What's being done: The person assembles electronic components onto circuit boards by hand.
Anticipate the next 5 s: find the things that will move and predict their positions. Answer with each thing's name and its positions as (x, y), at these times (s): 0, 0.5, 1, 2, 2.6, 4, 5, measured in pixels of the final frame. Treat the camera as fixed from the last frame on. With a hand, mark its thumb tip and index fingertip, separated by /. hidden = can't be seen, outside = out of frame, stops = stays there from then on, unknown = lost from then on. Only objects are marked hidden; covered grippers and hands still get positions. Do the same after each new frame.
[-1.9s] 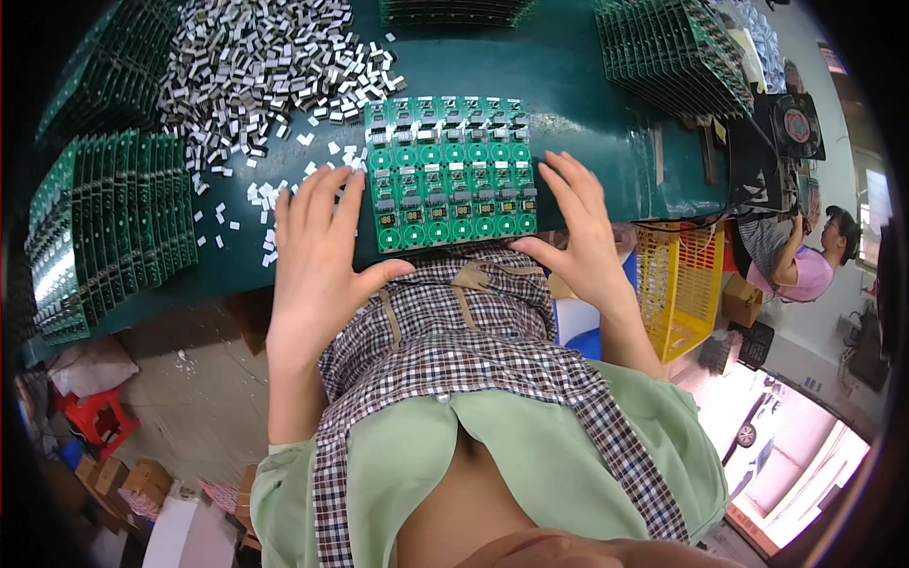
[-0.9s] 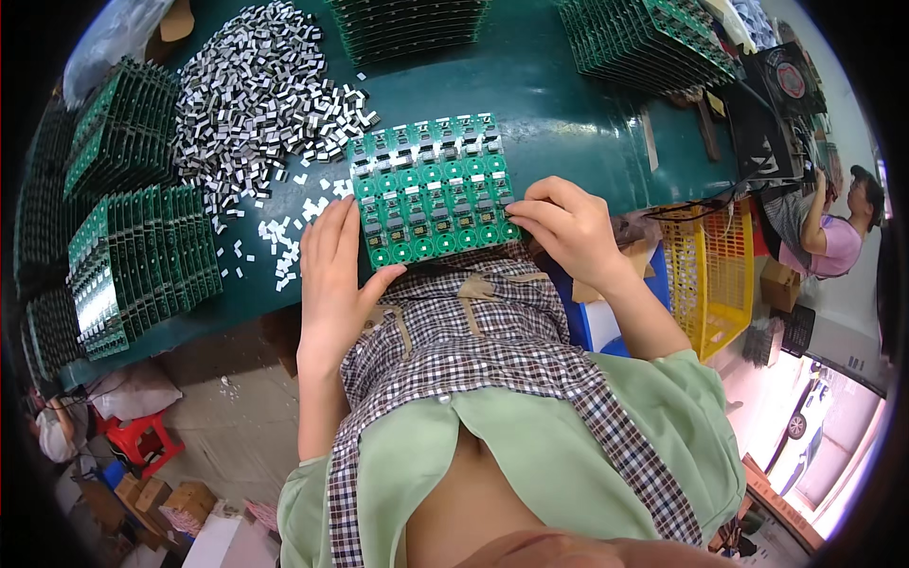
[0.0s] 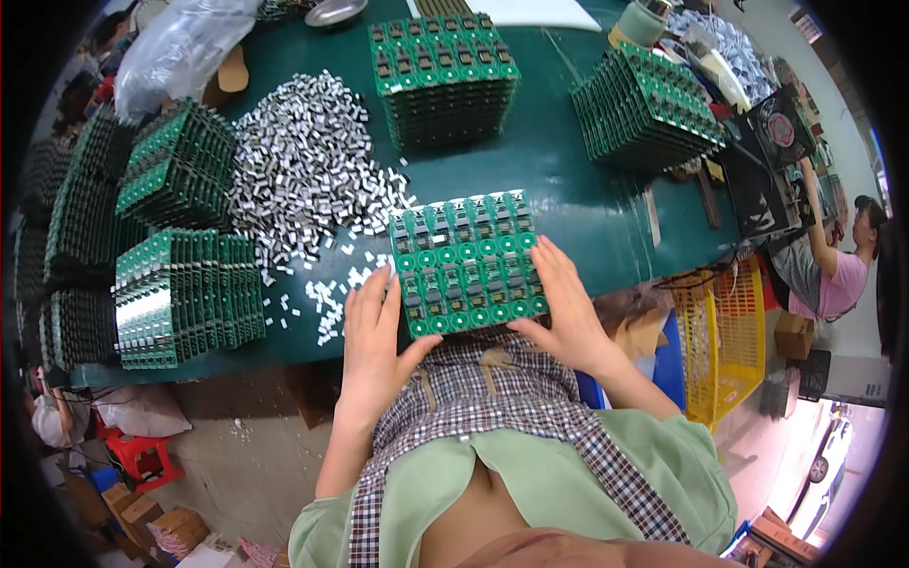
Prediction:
green circuit board panel: (467, 264) (431, 27) (439, 42) (444, 50) hidden hidden hidden
small black and white foam pad: hidden hidden hidden hidden (414, 289) (423, 252) hidden
left hand: (428, 338)/(395, 273) (388, 72)/(357, 41) (391, 70)/(358, 52) (378, 237)/(374, 224) (402, 296)/(403, 284) (387, 266)/(384, 248) (394, 297)/(393, 281)
right hand: (515, 321)/(535, 243) (482, 55)/outside (485, 61)/(501, 14) (509, 191)/(496, 172) (419, 304)/(415, 281) (432, 256)/(425, 244) (418, 297)/(399, 273)

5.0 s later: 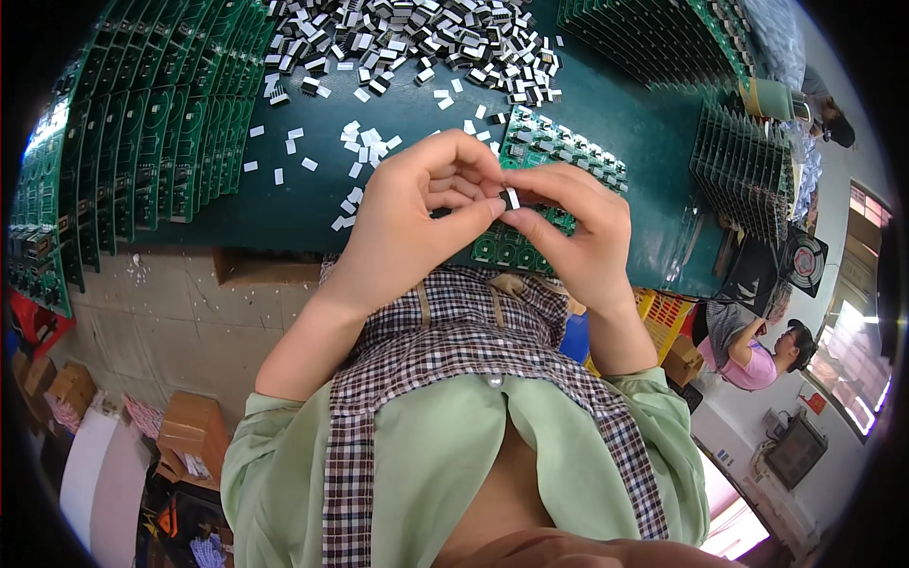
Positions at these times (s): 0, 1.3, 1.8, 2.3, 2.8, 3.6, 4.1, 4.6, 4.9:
small black and white foam pad: (510, 199) (528, 216) (539, 160) hidden hidden hidden hidden hidden hidden
small black and white foam pad: hidden hidden hidden (446, 124) (538, 211) (547, 225) (549, 224) (550, 229) (553, 231)
left hand: (490, 201)/(497, 180) (507, 224)/(510, 210) (392, 91)/(394, 62) (427, 126)/(444, 108) (515, 210)/(517, 197) (523, 228)/(536, 206) (525, 228)/(528, 214) (522, 231)/(532, 216) (517, 236)/(530, 222)
right hand: (510, 213)/(510, 173) (529, 224)/(539, 206) (548, 168)/(552, 158) (541, 190)/(553, 164) (525, 225)/(539, 199) (542, 234)/(554, 216) (541, 234)/(557, 213) (543, 239)/(556, 217) (546, 243)/(555, 219)

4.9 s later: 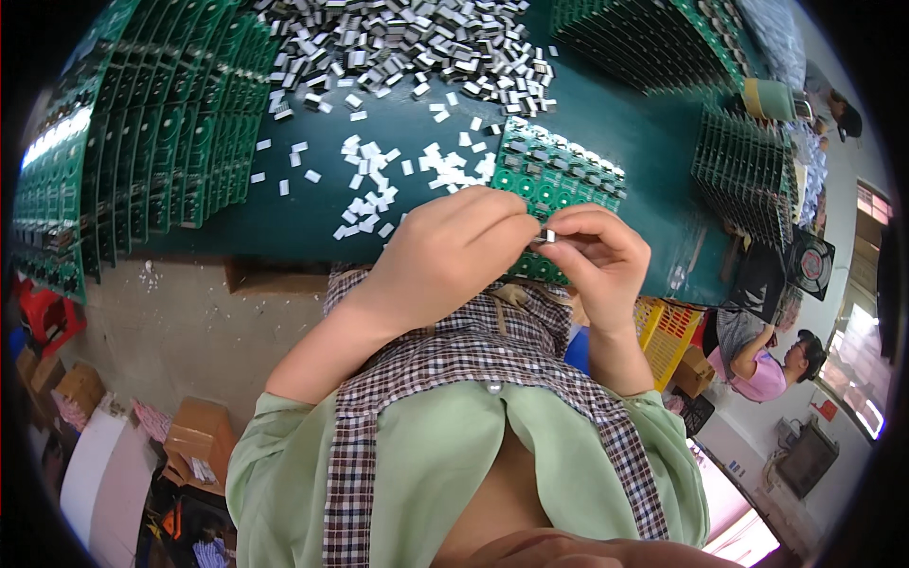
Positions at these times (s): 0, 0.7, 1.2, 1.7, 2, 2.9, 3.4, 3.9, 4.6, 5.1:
small black and white foam pad: (547, 236) (557, 175) (551, 177) hidden hidden hidden hidden hidden hidden hidden
small black and white foam pad: hidden hidden hidden (372, 94) (398, 100) (549, 257) (548, 288) (549, 241) (582, 180) (569, 176)
left hand: (512, 241)/(523, 227) (372, 103)/(354, 81) (368, 97)/(366, 74) (365, 105)/(370, 74) (394, 124)/(396, 91) (535, 269)/(532, 251) (529, 283)/(528, 271) (528, 246)/(528, 235) (504, 153)/(505, 138) (487, 133)/(497, 114)
right hand: (542, 248)/(550, 224) (564, 181)/(567, 170) (559, 187)/(562, 179) (575, 202)/(579, 186) (566, 231)/(579, 209) (542, 265)/(548, 244) (537, 291)/(543, 264) (546, 252)/(558, 233) (589, 194)/(594, 181) (581, 192)/(577, 178)

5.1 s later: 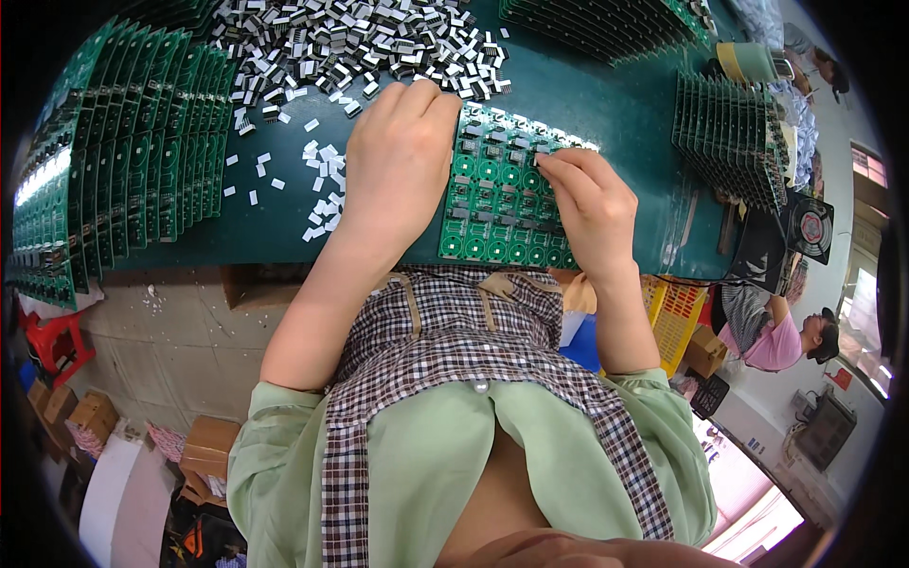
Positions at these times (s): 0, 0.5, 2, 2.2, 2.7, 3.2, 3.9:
small black and white foam pad: hidden (514, 200) (563, 190) (558, 167) (552, 166) hidden hidden
small black and white foam pad: hidden hidden hidden hidden (473, 165) (540, 235) (569, 206)
left hand: (447, 125)/(453, 105) (498, 204)/(503, 182) (486, 192)/(490, 177) (356, 111)/(349, 82) (450, 169)/(457, 149) (521, 238)/(518, 226) (502, 201)/(506, 189)
right hand: (553, 174)/(546, 159) (527, 215)/(539, 183) (558, 200)/(567, 185) (569, 176)/(571, 165) (557, 184)/(562, 169) (531, 241)/(543, 218) (567, 208)/(581, 194)

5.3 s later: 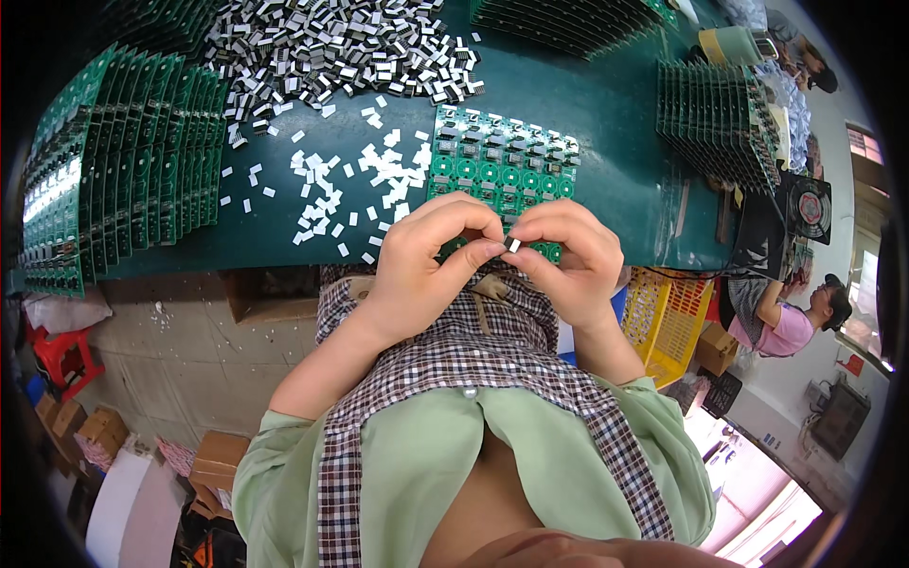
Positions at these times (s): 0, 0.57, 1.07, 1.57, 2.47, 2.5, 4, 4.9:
small black and white foam pad: (513, 246) (521, 241) (523, 241) (520, 240) (569, 171) (569, 172) hidden hidden
left hand: (493, 248)/(491, 235) (503, 248)/(502, 233) (498, 247)/(495, 233) (496, 246)/(494, 233) (344, 105)/(343, 77) (342, 105)/(341, 78) (461, 229)/(454, 217) (465, 235)/(460, 202)
right hand: (506, 252)/(516, 231) (517, 250)/(528, 231) (519, 249)/(531, 231) (517, 246)/(528, 230) (579, 179)/(581, 168) (579, 179)/(581, 169) (478, 234)/(479, 207) (478, 239)/(484, 223)

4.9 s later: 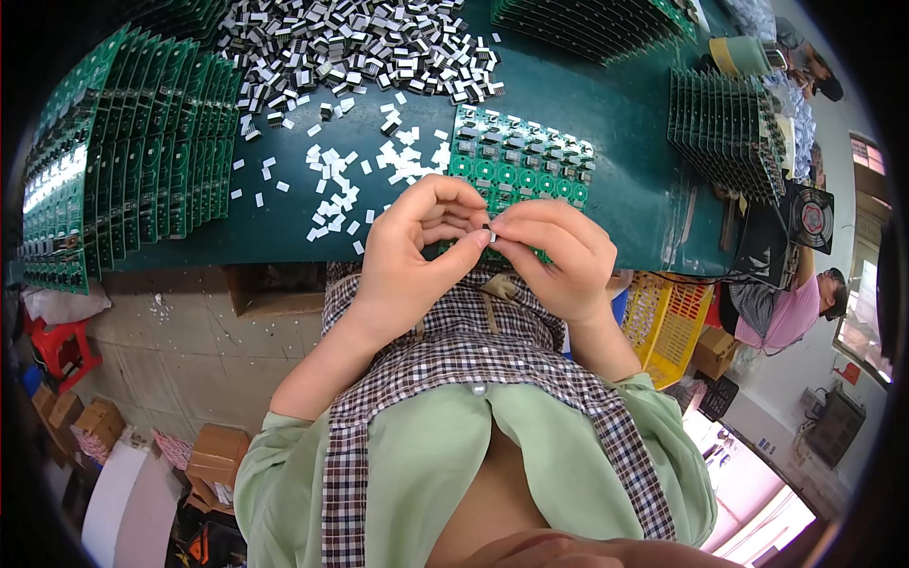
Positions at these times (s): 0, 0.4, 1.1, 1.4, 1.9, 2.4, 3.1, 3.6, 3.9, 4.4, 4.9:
small black and white foam pad: (490, 236) (493, 246) (509, 248) (510, 243) (515, 267) (507, 241) (468, 228) hidden hidden hidden hidden
small black and white foam pad: hidden hidden hidden hidden hidden hidden hidden (442, 168) (485, 247) (505, 263) (502, 251)
left hand: (482, 237)/(479, 204) (487, 249)/(485, 206) (484, 247)/(483, 236) (487, 251)/(484, 240) (494, 266)/(490, 259) (484, 246)/(483, 233) (409, 131)/(401, 112) (425, 181)/(433, 153) (468, 248)/(475, 208) (481, 267)/(479, 255) (477, 258)/(481, 242)
right hand: (494, 241)/(502, 226) (495, 250)/(505, 238) (499, 256)/(515, 235) (499, 254)/(514, 233) (501, 274)/(510, 248) (501, 251)/(514, 232) (481, 234)/(476, 222) (485, 239)/(483, 213) (489, 254)/(486, 225) (496, 273)/(501, 249) (496, 262)/(510, 241)

